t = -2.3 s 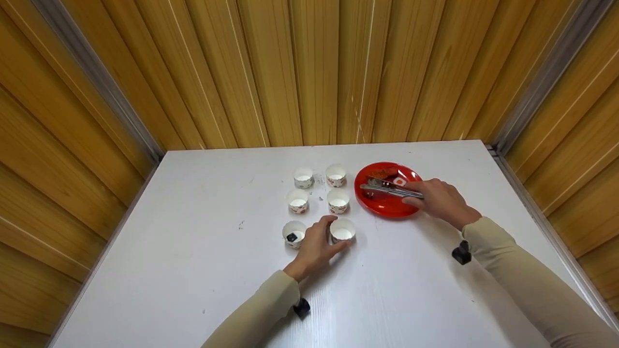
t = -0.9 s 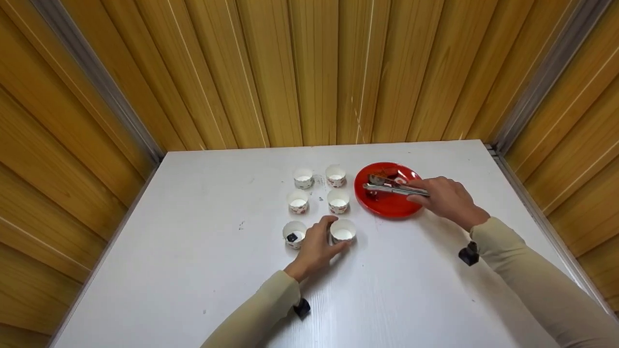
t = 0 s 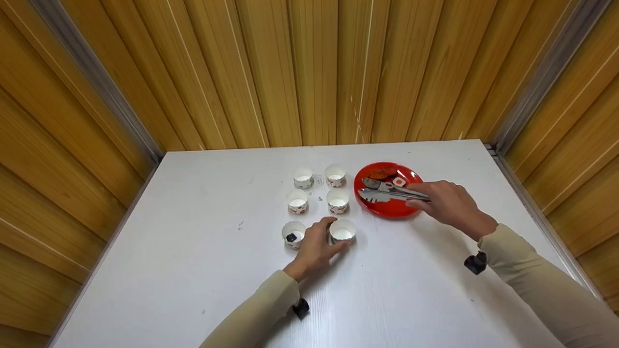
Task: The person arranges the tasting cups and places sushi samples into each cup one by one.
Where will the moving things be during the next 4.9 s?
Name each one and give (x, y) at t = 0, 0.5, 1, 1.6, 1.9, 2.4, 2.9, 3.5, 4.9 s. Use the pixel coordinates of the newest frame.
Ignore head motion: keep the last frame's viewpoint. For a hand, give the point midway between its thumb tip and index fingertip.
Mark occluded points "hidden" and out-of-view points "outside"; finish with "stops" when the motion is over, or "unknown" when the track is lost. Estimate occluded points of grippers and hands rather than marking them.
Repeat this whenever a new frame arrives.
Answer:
metal serving tongs: (396, 192) (390, 199) (382, 207) (375, 217) (373, 220) (373, 220) (372, 221) (372, 221) (380, 206)
sushi roll with pale filling: (368, 197) (360, 205) (352, 213) (344, 226) (343, 229) (343, 229) (343, 237) stops
right hand: (413, 201) (407, 209) (400, 217) (393, 228) (392, 231) (392, 231) (391, 232) (390, 231) (398, 216)

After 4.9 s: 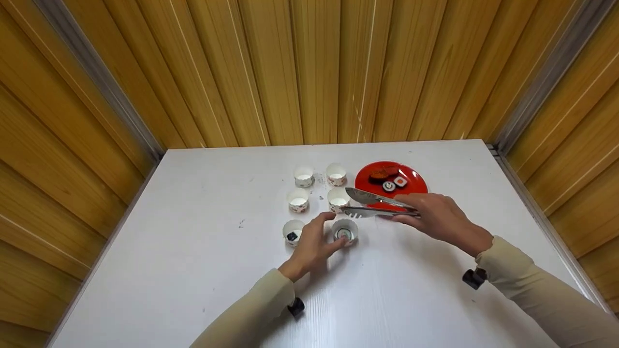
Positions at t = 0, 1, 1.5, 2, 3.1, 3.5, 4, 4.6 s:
metal serving tongs: (381, 206) (394, 197) (403, 193) (411, 188) (423, 182) stops
left hand: (346, 229) (341, 217) (326, 209) (312, 201) (297, 195) (298, 197) stops
right hand: (400, 216) (410, 208) (420, 202) (430, 198) (438, 193) stops

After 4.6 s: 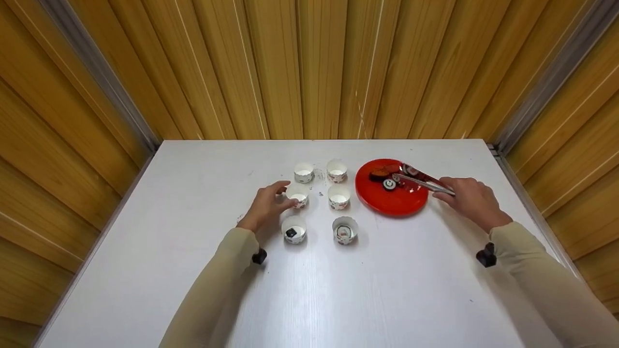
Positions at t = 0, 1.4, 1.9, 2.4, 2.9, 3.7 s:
metal serving tongs: (424, 180) (425, 181) (424, 181) (427, 178) (424, 174) (398, 171)
sushi roll with orange filling: (399, 179) (399, 178) (398, 177) (400, 176) (397, 173) (372, 172)
right hand: (442, 195) (442, 194) (441, 195) (445, 192) (440, 187) (415, 181)

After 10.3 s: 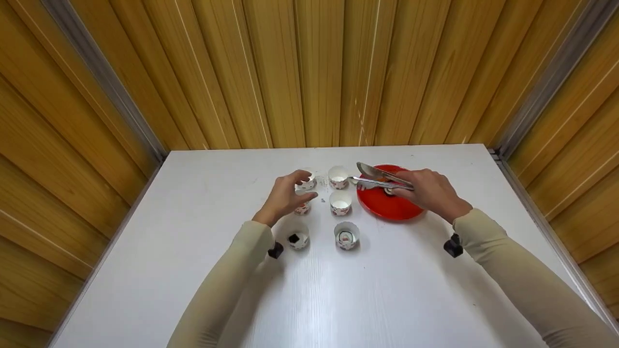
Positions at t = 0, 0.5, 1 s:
metal serving tongs: (384, 180) (394, 182) (398, 185)
left hand: (320, 188) (332, 187) (337, 190)
right hand: (399, 190) (410, 192) (416, 195)

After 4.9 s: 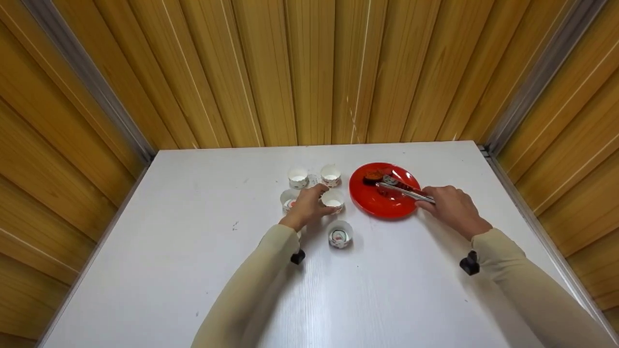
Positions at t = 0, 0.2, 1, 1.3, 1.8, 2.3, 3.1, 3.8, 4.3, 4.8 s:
metal serving tongs: (406, 190) (406, 190) (411, 187) (412, 187) (408, 184) (397, 184) (374, 187) (362, 192) stops
sushi roll with dark green filling: (383, 189) (383, 188) (386, 187) (386, 187) (382, 185) (371, 186) (347, 191) (334, 195) (333, 196) (332, 203)
right hand: (425, 205) (425, 204) (429, 201) (430, 201) (426, 198) (416, 196) (393, 200) (380, 205) stops

